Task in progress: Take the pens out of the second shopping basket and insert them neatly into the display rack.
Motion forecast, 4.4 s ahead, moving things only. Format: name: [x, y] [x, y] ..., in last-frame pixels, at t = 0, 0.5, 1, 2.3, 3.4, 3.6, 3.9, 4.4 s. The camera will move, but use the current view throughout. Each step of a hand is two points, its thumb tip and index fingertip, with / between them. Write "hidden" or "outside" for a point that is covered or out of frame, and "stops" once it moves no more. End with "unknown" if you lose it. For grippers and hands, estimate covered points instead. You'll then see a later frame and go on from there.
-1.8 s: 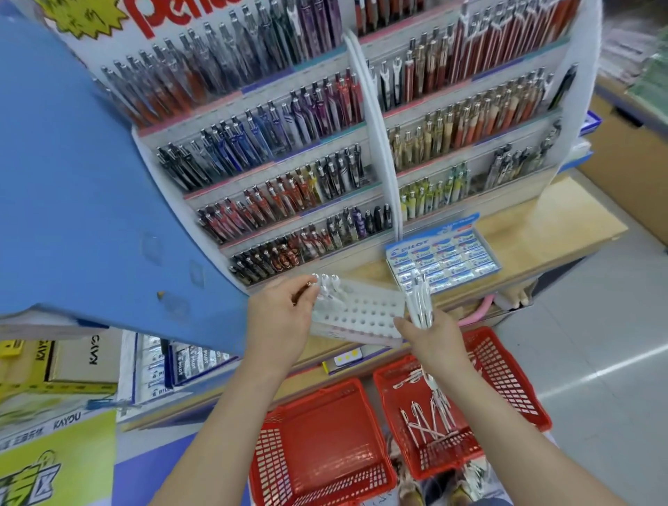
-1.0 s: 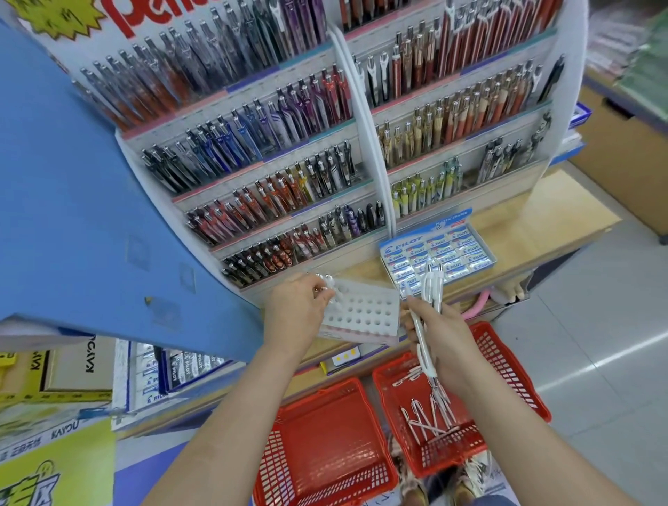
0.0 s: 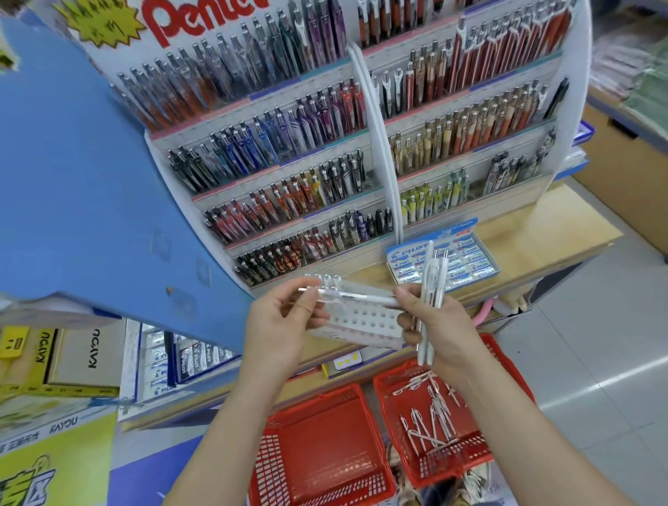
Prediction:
bunch of white pens: [431, 303] [428, 306] [428, 312] [435, 279] [432, 300] [430, 303] [419, 305] [408, 320]
white click pen: [350, 296] [306, 298] [314, 307] hidden hidden hidden hidden hidden
white click pen: hidden hidden hidden [379, 283] [312, 294] [312, 300] [310, 306] [307, 311]
left hand: [310, 292]/[320, 283] [295, 285]/[296, 281] [311, 295]/[310, 291] [356, 301]/[371, 299] [299, 270]/[301, 267] [301, 283]/[304, 281] [304, 291]/[304, 291] [305, 302]/[301, 301]
right hand: [395, 292]/[397, 294] [409, 302]/[404, 295] [408, 310]/[403, 308] [396, 275]/[396, 264] [416, 285]/[407, 287] [417, 298]/[411, 308] [398, 314]/[401, 316] [383, 336]/[400, 341]

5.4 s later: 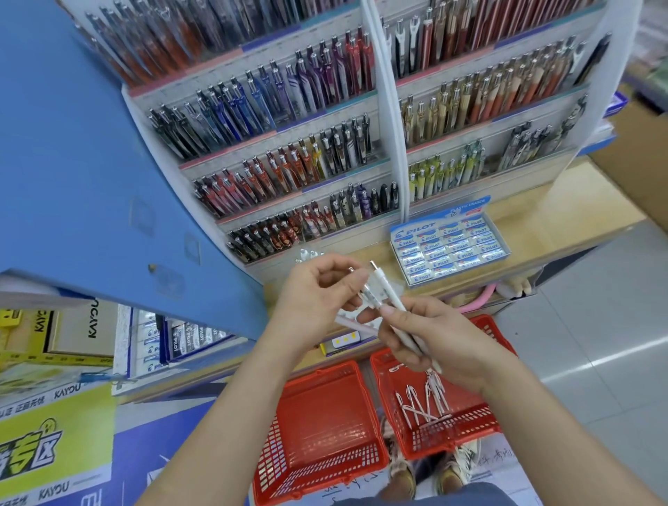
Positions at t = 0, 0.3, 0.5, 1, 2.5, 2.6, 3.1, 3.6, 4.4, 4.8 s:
bunch of white pens: [399, 311] [424, 289] [421, 291] [413, 296] hidden hidden hidden hidden hidden hidden
white click pen: [368, 293] [309, 268] [309, 272] [315, 285] hidden hidden hidden hidden hidden hidden
white click pen: hidden hidden hidden hidden [369, 269] [364, 272] [302, 278] [310, 284] stops
left hand: [363, 274]/[366, 270] [285, 239]/[283, 237] [293, 250]/[293, 253] [310, 266]/[308, 266] [353, 258]/[356, 255] [349, 262]/[350, 260] [293, 264]/[297, 261] [305, 277]/[304, 275] [311, 278]/[307, 279] [307, 275]/[304, 273]
right hand: [379, 307]/[362, 322] [413, 289]/[402, 310] [425, 304]/[404, 311] [398, 308]/[400, 315] [379, 287]/[368, 275] [372, 293]/[362, 281] [387, 302]/[397, 290] [389, 305]/[395, 301] [391, 302]/[395, 300] [400, 303]/[402, 300]

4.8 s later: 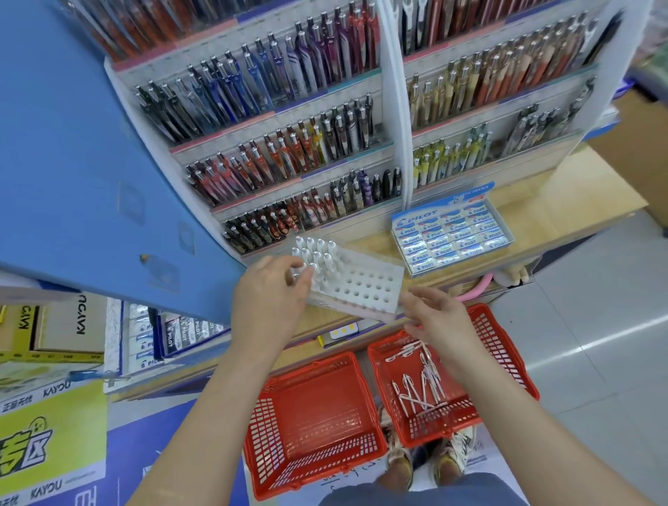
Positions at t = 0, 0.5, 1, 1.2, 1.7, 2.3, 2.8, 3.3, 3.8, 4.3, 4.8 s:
bunch of white pens: hidden hidden hidden hidden [461, 348] [462, 363] [475, 359] [575, 365] [636, 336] [507, 287] [441, 270]
white click pen: hidden hidden hidden hidden hidden hidden [459, 362] [537, 362] [533, 317] [419, 272] [351, 291]
left hand: [309, 264]/[305, 263] [440, 369]/[449, 365] [435, 387]/[434, 388] [438, 384]/[429, 380] [434, 373]/[428, 372] [429, 378]/[427, 375] [463, 351]/[463, 346] [530, 337]/[530, 348] [538, 304]/[532, 300] [382, 295]/[402, 283] [353, 290]/[344, 288]
right hand: [404, 292]/[405, 290] [542, 378]/[533, 371] [480, 372]/[480, 368] [461, 362]/[466, 362] [453, 358]/[464, 348] [456, 362]/[454, 364] [466, 355]/[463, 363] [548, 357]/[537, 364] [580, 349]/[590, 359] [473, 291]/[454, 289] [398, 286]/[397, 287]

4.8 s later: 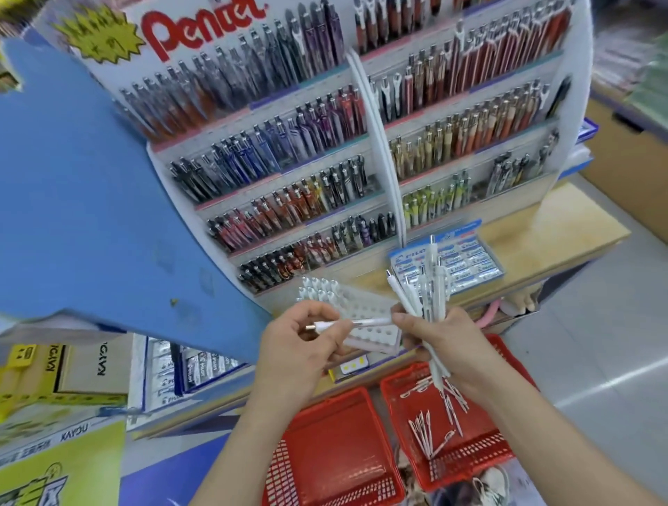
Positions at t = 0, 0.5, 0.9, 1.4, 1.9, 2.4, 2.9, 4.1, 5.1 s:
bunch of white pens: [430, 303] [426, 299] [428, 307] [428, 310] [427, 306] [439, 317] [440, 318] [424, 311] [444, 311]
white click pen: [350, 324] [333, 287] [339, 292] [346, 296] hidden hidden hidden hidden hidden
white click pen: hidden hidden hidden hidden [383, 301] [331, 287] [341, 296] hidden hidden
white click pen: hidden hidden hidden hidden hidden hidden hidden [400, 304] [351, 289]
left hand: [350, 323]/[342, 322] [300, 272]/[305, 265] [336, 274]/[338, 273] [350, 274]/[345, 273] [371, 281]/[378, 277] [311, 268]/[312, 266] [340, 283]/[336, 283] [381, 271]/[380, 297] [343, 266]/[345, 269]
right hand: [392, 319]/[393, 320] [399, 293]/[395, 302] [412, 303]/[406, 313] [404, 308]/[401, 321] [397, 309]/[388, 322] [417, 307]/[406, 305] [417, 316]/[415, 315] [400, 316]/[391, 326] [432, 310]/[418, 312]

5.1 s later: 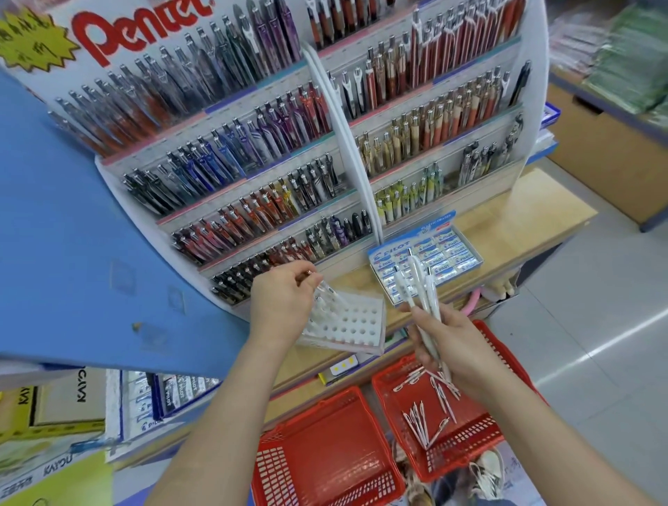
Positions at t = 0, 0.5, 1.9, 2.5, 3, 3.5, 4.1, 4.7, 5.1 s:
bunch of white pens: [424, 308] [421, 304] [425, 298] [412, 310] [405, 311] [402, 310] [420, 308] [420, 325] [418, 330]
white click pen: hidden hidden [301, 305] [309, 313] [313, 318] hidden hidden hidden hidden
white click pen: hidden hidden hidden hidden [385, 293] [381, 297] [359, 297] [319, 300] [331, 303]
left hand: [319, 271]/[321, 273] [336, 280]/[331, 278] [282, 287]/[280, 286] [303, 298]/[302, 299] [314, 308]/[305, 310] [328, 282]/[330, 285] [319, 282]/[325, 279] [302, 296]/[314, 288] [318, 295]/[327, 284]
right hand: [412, 308]/[398, 311] [412, 312]/[397, 315] [415, 301]/[400, 305] [404, 319]/[387, 315] [395, 312]/[385, 322] [394, 309]/[380, 328] [395, 312]/[390, 317] [410, 308]/[390, 316] [409, 315]/[395, 323]

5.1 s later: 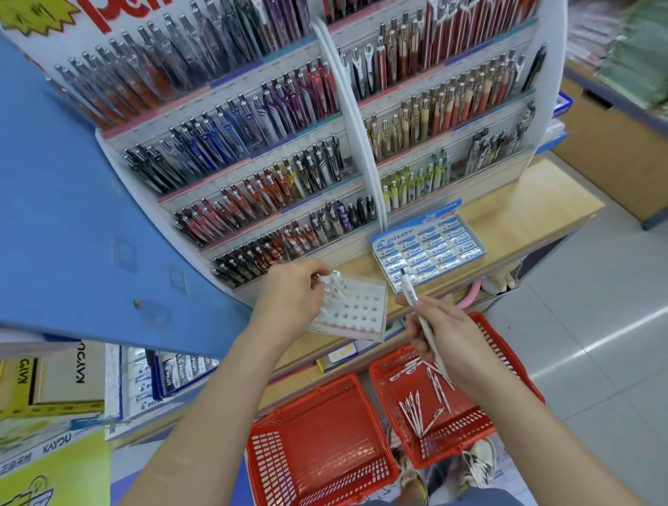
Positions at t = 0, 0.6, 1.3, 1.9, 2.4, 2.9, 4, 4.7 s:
white click pen: hidden hidden [390, 298] [391, 299] [374, 292] [336, 271] [344, 280] hidden
left hand: [321, 279]/[330, 268] [328, 277]/[333, 265] [323, 287]/[330, 283] [334, 284]/[342, 279] [359, 273]/[366, 265] [324, 251]/[330, 253] [351, 267]/[346, 263] [343, 247]/[343, 246]
right hand: [413, 301]/[398, 309] [409, 298]/[397, 310] [386, 314]/[379, 319] [389, 314]/[384, 327] [382, 300]/[364, 315] [388, 308]/[387, 306] [378, 320]/[382, 312] [399, 309]/[393, 305]

